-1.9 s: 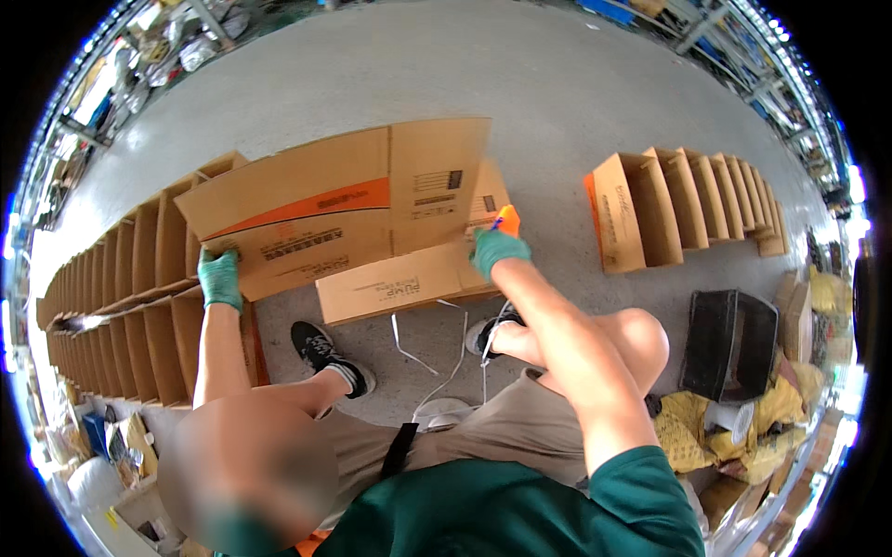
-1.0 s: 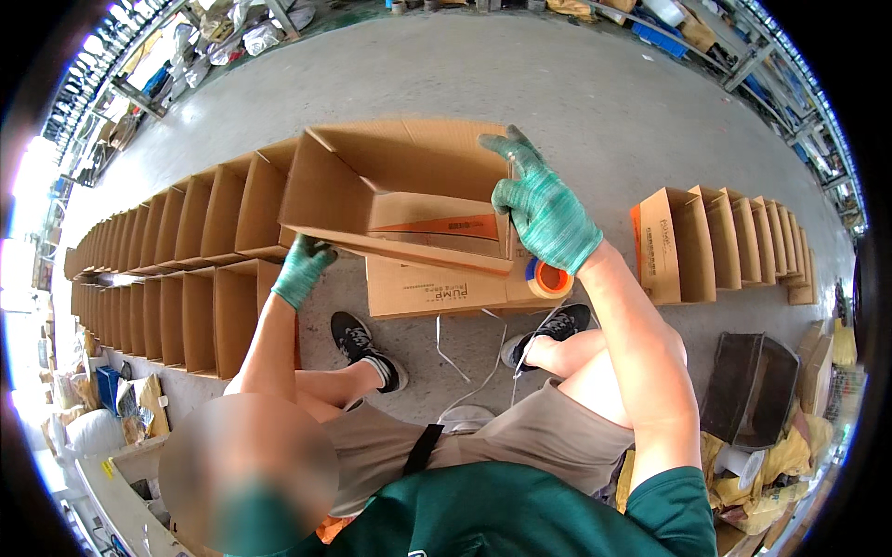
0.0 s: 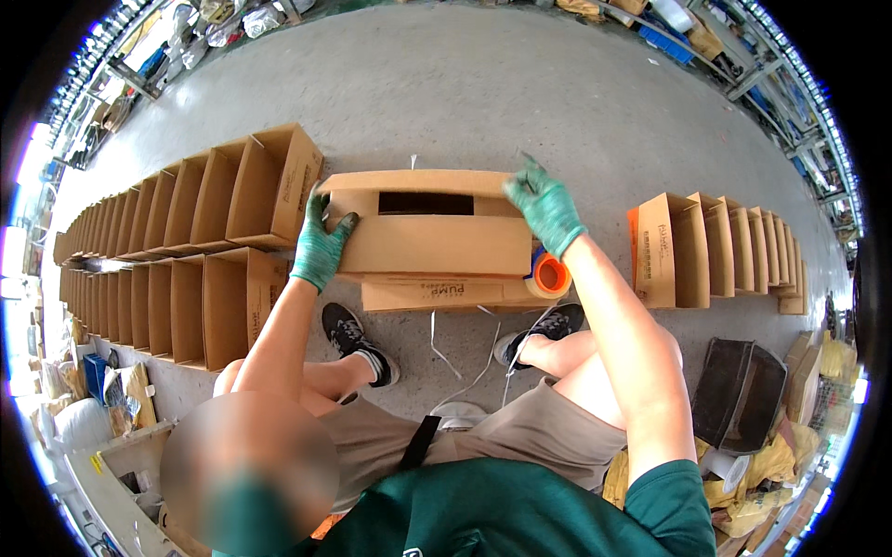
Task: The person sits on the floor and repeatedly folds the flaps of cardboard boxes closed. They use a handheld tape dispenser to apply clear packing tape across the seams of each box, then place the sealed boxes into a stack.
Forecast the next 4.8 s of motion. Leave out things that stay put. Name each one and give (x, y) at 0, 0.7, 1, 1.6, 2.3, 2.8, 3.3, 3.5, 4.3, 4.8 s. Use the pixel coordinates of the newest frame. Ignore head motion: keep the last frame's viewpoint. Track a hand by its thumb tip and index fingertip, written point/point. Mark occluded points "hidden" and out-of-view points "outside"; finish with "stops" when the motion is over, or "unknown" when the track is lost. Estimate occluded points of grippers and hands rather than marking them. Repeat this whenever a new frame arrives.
brown cardboard box with orange stripe: (425, 226) (428, 229) (426, 230) (428, 229) (400, 232) (400, 232) (400, 232) (404, 229) (415, 226) (419, 223)
blue and orange tape dispenser: (548, 272) (548, 272) (552, 250) (493, 159) (468, 207) (461, 206) (431, 210) (425, 213) (634, 209) (536, 226)
left hand: (355, 216)/(331, 188) (341, 227)/(334, 200) (343, 226)/(336, 200) (346, 226)/(337, 200) (402, 207)/(434, 232) (407, 205)/(418, 212) (305, 230)/(317, 236) (336, 234)/(337, 240) (352, 220)/(355, 204) (360, 224)/(351, 202)
right hand: (507, 190)/(512, 168) (517, 203)/(523, 179) (522, 277)/(527, 262) (548, 145)/(528, 128) (498, 189)/(500, 190) (488, 200)/(497, 199) (449, 213)/(467, 203) (445, 208)/(452, 189) (646, 211)/(647, 191) (545, 234)/(547, 222)

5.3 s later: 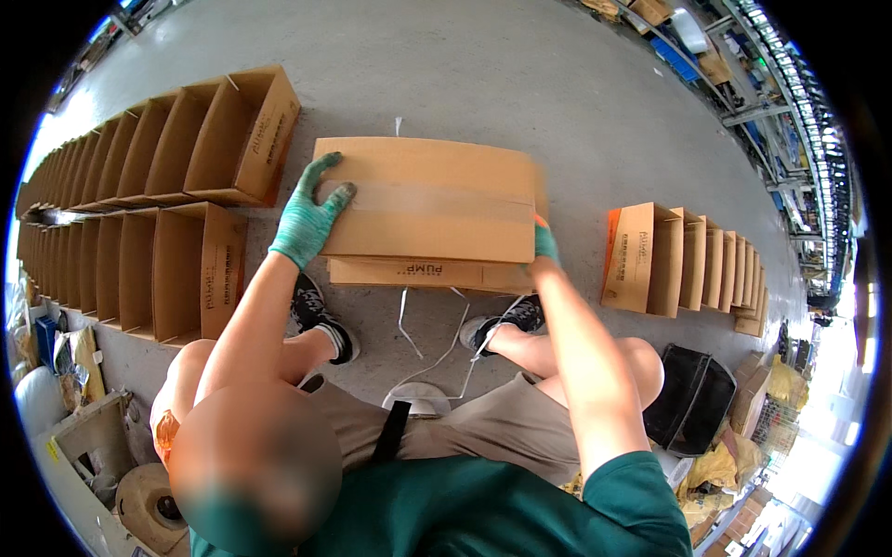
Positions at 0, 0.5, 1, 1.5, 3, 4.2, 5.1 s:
brown cardboard box with orange stripe: (426, 199) (421, 203) (413, 204) (531, 161) (654, 246) (651, 253) (651, 253)
brown cardboard box with orange stripe: (429, 273) (429, 273) (429, 273) (429, 273) (429, 273) (384, 187) (392, 207)
blue and orange tape dispenser: (541, 224) (531, 235) (531, 235) (531, 235) (531, 235) (526, 226) (525, 262)
left hand: (354, 190)/(343, 159) (346, 192)/(319, 151) (270, 163)/(283, 176) (396, 58)/(433, 35) (299, 193)/(300, 184) (258, 194)/(256, 182) (243, 208)/(236, 191)
right hand: (533, 203)/(530, 207) (383, 169)/(392, 135) (555, 157)/(521, 154) (669, 228)/(655, 208) (644, 269)/(644, 258) (494, 241)/(500, 228) (526, 204)/(520, 172)

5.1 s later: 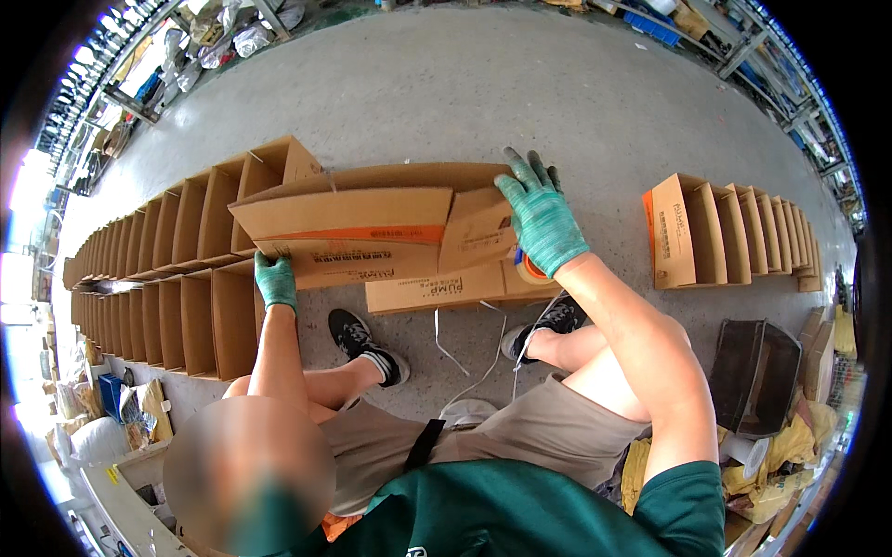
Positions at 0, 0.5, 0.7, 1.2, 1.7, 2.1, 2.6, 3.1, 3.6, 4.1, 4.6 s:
brown cardboard box with orange stripe: (379, 227) (417, 205) (419, 201) (426, 208) (418, 215) (425, 230) (418, 226) (428, 228) (432, 227) (436, 227) (414, 231)
blue and orange tape dispenser: (531, 263) (531, 263) (531, 263) (531, 263) (531, 263) (531, 263) (531, 263) (543, 258) (551, 177) (455, 204) (473, 201)
left hand: (284, 255)/(276, 242) (340, 270)/(332, 247) (340, 268)/(326, 242) (350, 264)/(346, 227) (355, 238)/(319, 212) (353, 230)/(326, 204) (336, 229)/(325, 213) (340, 233)/(332, 205) (343, 233)/(335, 207) (346, 230)/(338, 204) (387, 209)/(425, 225)
right hand: (519, 205)/(503, 176) (514, 195)/(492, 197) (499, 186)/(495, 150) (489, 203)/(511, 177) (502, 145)/(509, 140) (492, 205)/(496, 178) (479, 209)/(486, 172) (534, 232)/(533, 212) (551, 173)/(547, 168) (453, 184)/(454, 179) (476, 194)/(489, 199)

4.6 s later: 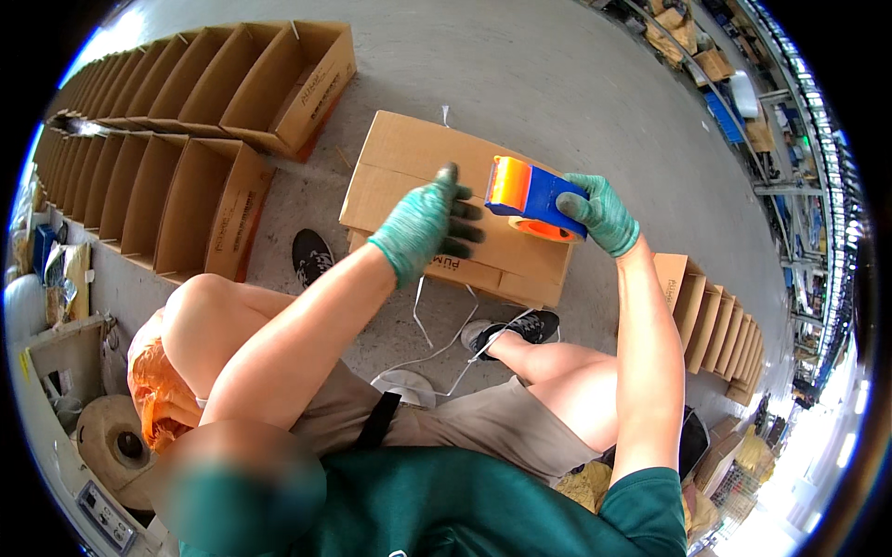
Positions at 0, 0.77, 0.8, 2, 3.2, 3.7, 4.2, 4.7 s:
brown cardboard box with orange stripe: (453, 192) (453, 192) (453, 192) (453, 192) (453, 192) (463, 196) (473, 199) (476, 198)
blue and orange tape dispenser: (537, 199) (536, 197) (537, 196) (543, 188) (510, 193) (504, 190) (657, 268) (557, 248)
left hand: (452, 162)/(472, 195) (465, 160)/(491, 185) (466, 162)/(491, 185) (524, 162)/(530, 157) (343, 161)/(348, 162) (386, 151)/(396, 129) (384, 149)/(385, 124) (397, 161)/(384, 121)
right hand: (558, 201)/(553, 206) (557, 199)/(552, 201) (557, 199)/(551, 201) (580, 173)/(540, 169) (516, 198)/(532, 199) (510, 192)/(510, 174) (668, 277)/(670, 262) (564, 259)/(564, 244)

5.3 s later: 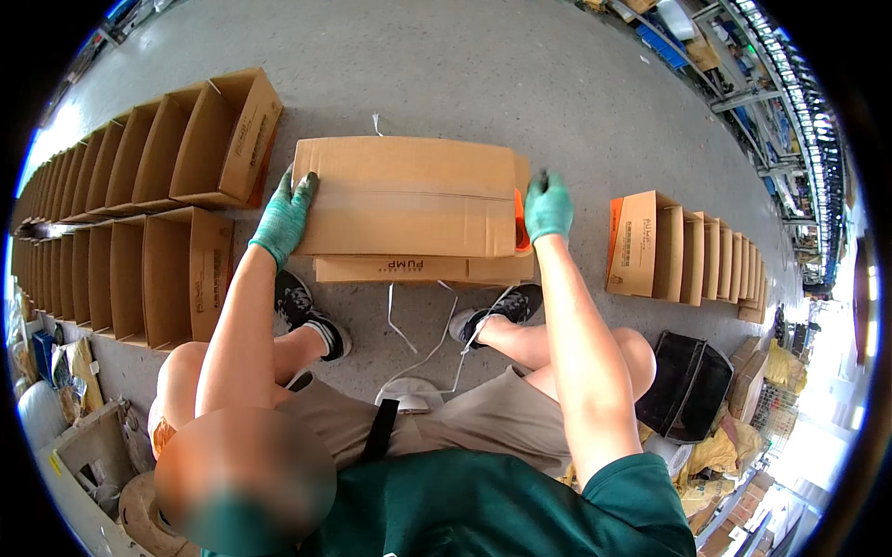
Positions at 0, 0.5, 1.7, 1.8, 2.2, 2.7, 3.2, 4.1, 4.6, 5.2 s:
brown cardboard box with orange stripe: (406, 198) (409, 199) (618, 216) (624, 242) (633, 243) (645, 241) (659, 243) stops
brown cardboard box with orange stripe: (418, 267) (418, 267) (418, 267) (418, 267) (418, 267) (418, 267) (418, 267) (416, 202) (382, 159) (371, 180)
blue and orange tape dispenser: (521, 226) hidden (516, 224) (516, 224) (516, 224) (516, 224) (516, 224) (516, 214) (523, 257) (523, 257)
left hand: (313, 175)/(304, 165) (309, 170)/(309, 168) (543, 165)/(562, 114) (481, 188)/(493, 150) (309, 202)/(324, 165) (277, 220)/(292, 194) (289, 247)/(286, 234) (316, 205)/(310, 196) (236, 176)/(239, 152) (233, 191)/(234, 168)
right hand: (531, 179)/(538, 177) (461, 160)/(480, 130) (650, 297)/(646, 290) (626, 300)/(625, 298) (587, 266)/(604, 256) (631, 260)/(639, 274) (613, 233)/(612, 223) (493, 230)/(498, 226) (515, 170)/(521, 145) (540, 191)/(531, 162)

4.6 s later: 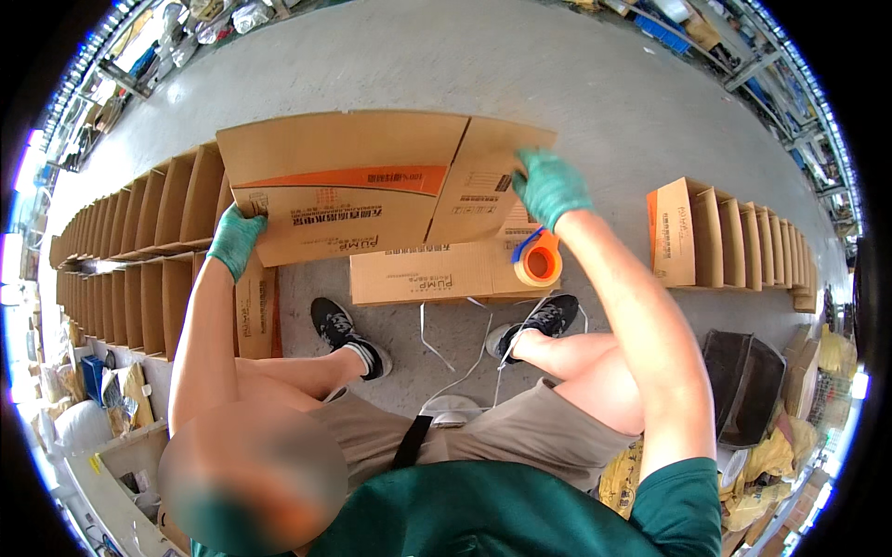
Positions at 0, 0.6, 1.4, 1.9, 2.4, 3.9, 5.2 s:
brown cardboard box with orange stripe: (379, 187) (373, 204) (409, 194) (412, 209) (427, 221) (433, 219) (409, 227)
blue and orange tape dispenser: (537, 258) (537, 258) (537, 258) (537, 258) (537, 258) (485, 169) (458, 200)
left hand: (266, 215)/(268, 195) (266, 229)/(265, 209) (330, 242)/(307, 188) (344, 228)/(306, 191) (334, 215)/(322, 190) (339, 217)/(334, 189) (398, 203)/(406, 212)
right hand: (517, 180)/(520, 155) (539, 195)/(526, 169) (486, 217)/(474, 192) (503, 136)/(518, 121) (491, 199)/(502, 168) (511, 147)/(504, 130) (476, 199)/(477, 186)

